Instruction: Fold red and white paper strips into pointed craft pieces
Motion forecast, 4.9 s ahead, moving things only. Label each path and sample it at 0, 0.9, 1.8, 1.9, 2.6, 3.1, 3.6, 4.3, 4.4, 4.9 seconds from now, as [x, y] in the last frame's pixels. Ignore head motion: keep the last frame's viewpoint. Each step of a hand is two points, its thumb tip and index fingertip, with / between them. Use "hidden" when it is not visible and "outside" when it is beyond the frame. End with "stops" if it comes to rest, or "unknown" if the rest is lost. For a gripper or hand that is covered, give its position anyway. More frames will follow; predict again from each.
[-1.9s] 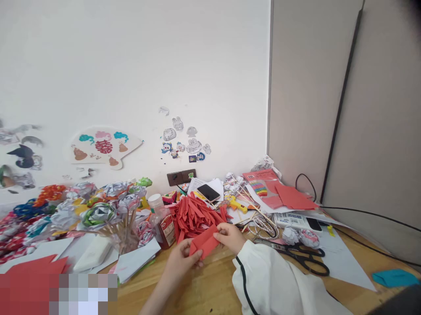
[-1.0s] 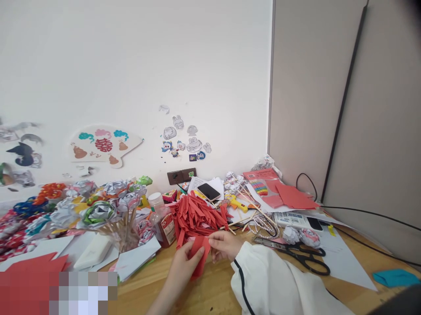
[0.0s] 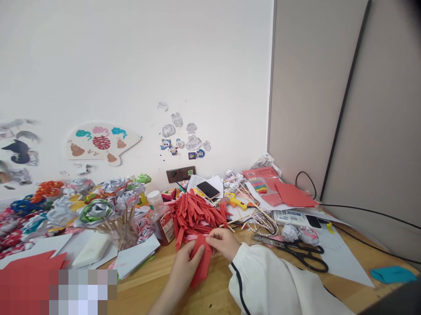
red folded paper piece: [203, 261] [204, 264] [205, 269] [205, 269] [206, 267] [206, 271] [207, 274] [194, 240] [194, 240] [204, 244]
left hand: [206, 245]/[203, 256] [196, 237]/[206, 243] [207, 249]/[204, 257] [208, 250]/[203, 258] [201, 243]/[205, 253] [206, 251]/[201, 262] [206, 254]/[199, 264] [186, 233]/[184, 237] [186, 233]/[184, 238] [198, 242]/[193, 249]
right hand: [205, 238]/[208, 243] [206, 243]/[205, 242] [207, 245]/[204, 247] [207, 245]/[205, 247] [207, 247]/[207, 249] [206, 248]/[207, 250] [206, 251]/[206, 253] [207, 243]/[204, 241] [207, 243]/[205, 243] [211, 236]/[210, 236]

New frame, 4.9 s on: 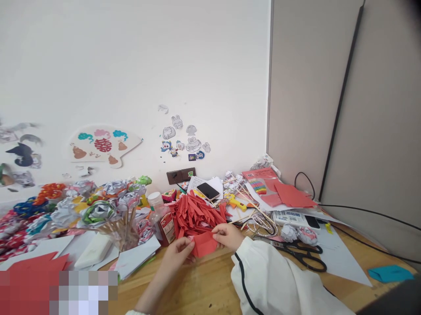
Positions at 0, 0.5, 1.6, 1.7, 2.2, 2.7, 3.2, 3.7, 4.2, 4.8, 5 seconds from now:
red folded paper piece: [204, 244] [204, 242] [203, 239] [203, 238] [202, 242] [204, 241] [204, 248] [206, 251] [206, 254] stops
left hand: [199, 243]/[193, 250] [197, 240]/[196, 238] [192, 236]/[193, 238] [191, 236]/[193, 237] [194, 238]/[192, 239] [193, 240]/[195, 237] [198, 240]/[200, 243] [202, 246]/[201, 251] [204, 245]/[201, 255] [202, 245]/[195, 258] [202, 248]/[197, 259]
right hand: [211, 237]/[211, 236] [211, 234]/[211, 232] [212, 233]/[213, 233] [212, 232]/[213, 233] [211, 236]/[211, 233] [212, 233]/[210, 231] [211, 237]/[208, 238] [208, 244]/[205, 245] [206, 247]/[205, 249] [211, 243]/[211, 248] [213, 243]/[212, 247]

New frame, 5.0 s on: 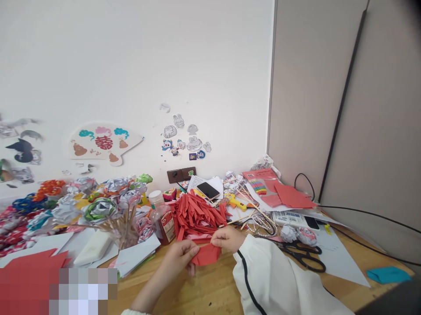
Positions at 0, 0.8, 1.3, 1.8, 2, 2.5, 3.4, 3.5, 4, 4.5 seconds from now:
red folded paper piece: [207, 255] [198, 239] [202, 241] [202, 239] [202, 241] [205, 245] [204, 246] [205, 246] [205, 243] [205, 240]
left hand: [203, 247]/[197, 258] [203, 242]/[200, 244] [198, 239]/[196, 240] [194, 238]/[197, 233] [194, 235]/[198, 236] [203, 244]/[202, 241] [202, 241]/[201, 247] [202, 241]/[200, 248] [200, 239]/[197, 248] [199, 238]/[197, 246]
right hand: [213, 242]/[212, 246] [204, 251]/[201, 247] [210, 240]/[211, 242] [211, 234]/[205, 232] [212, 235]/[206, 234] [206, 240]/[205, 243] [206, 243]/[206, 243] [207, 242]/[207, 242] [211, 238]/[212, 240] [215, 229]/[209, 229]

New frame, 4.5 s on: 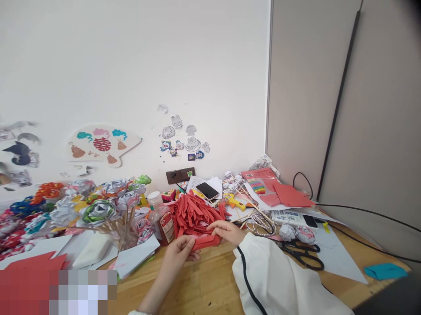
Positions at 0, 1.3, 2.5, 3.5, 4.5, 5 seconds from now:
left hand: [198, 239]/[197, 247] [202, 243]/[201, 241] [205, 249]/[206, 249] [202, 248]/[202, 258] [200, 249]/[204, 256] [198, 256]/[206, 253]
right hand: [214, 229]/[208, 230] [208, 240]/[206, 238] [207, 244]/[204, 247] [209, 244]/[209, 242] [208, 246]/[206, 243] [208, 247]/[206, 246]

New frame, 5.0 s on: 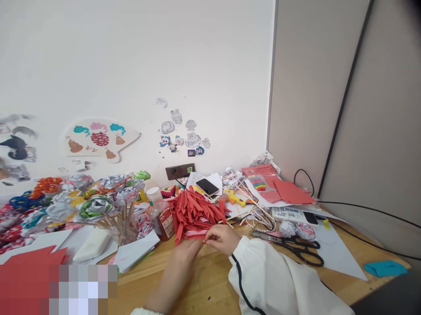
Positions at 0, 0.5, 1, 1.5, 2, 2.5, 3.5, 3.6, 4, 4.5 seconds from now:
red folded paper piece: [204, 242] [204, 238] [205, 239] [203, 241] [202, 233] [200, 231] [192, 240] [192, 240] [194, 243] [192, 243]
left hand: [197, 251]/[206, 248] [199, 249]/[207, 241] [202, 245]/[206, 245] [201, 245]/[205, 247] [194, 234]/[192, 237] [191, 233]/[193, 234] [187, 233]/[186, 238] [187, 233]/[188, 236] [191, 233]/[197, 234] [194, 235]/[200, 238]
right hand: [208, 243]/[205, 241] [208, 240]/[205, 238] [209, 241]/[206, 243] [207, 242]/[206, 244] [212, 229]/[213, 233] [212, 227]/[214, 231] [198, 246]/[196, 257] [198, 246]/[198, 256] [197, 247]/[199, 260] [197, 247]/[202, 264]

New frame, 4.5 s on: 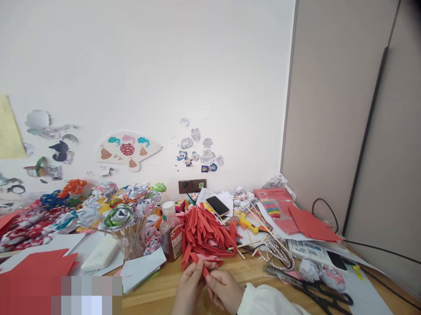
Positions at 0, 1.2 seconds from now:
red folded paper piece: [203, 269] [204, 220]
left hand: [206, 258]/[211, 264] [194, 251]/[201, 258]
right hand: [208, 274]/[211, 296] [207, 222]/[213, 227]

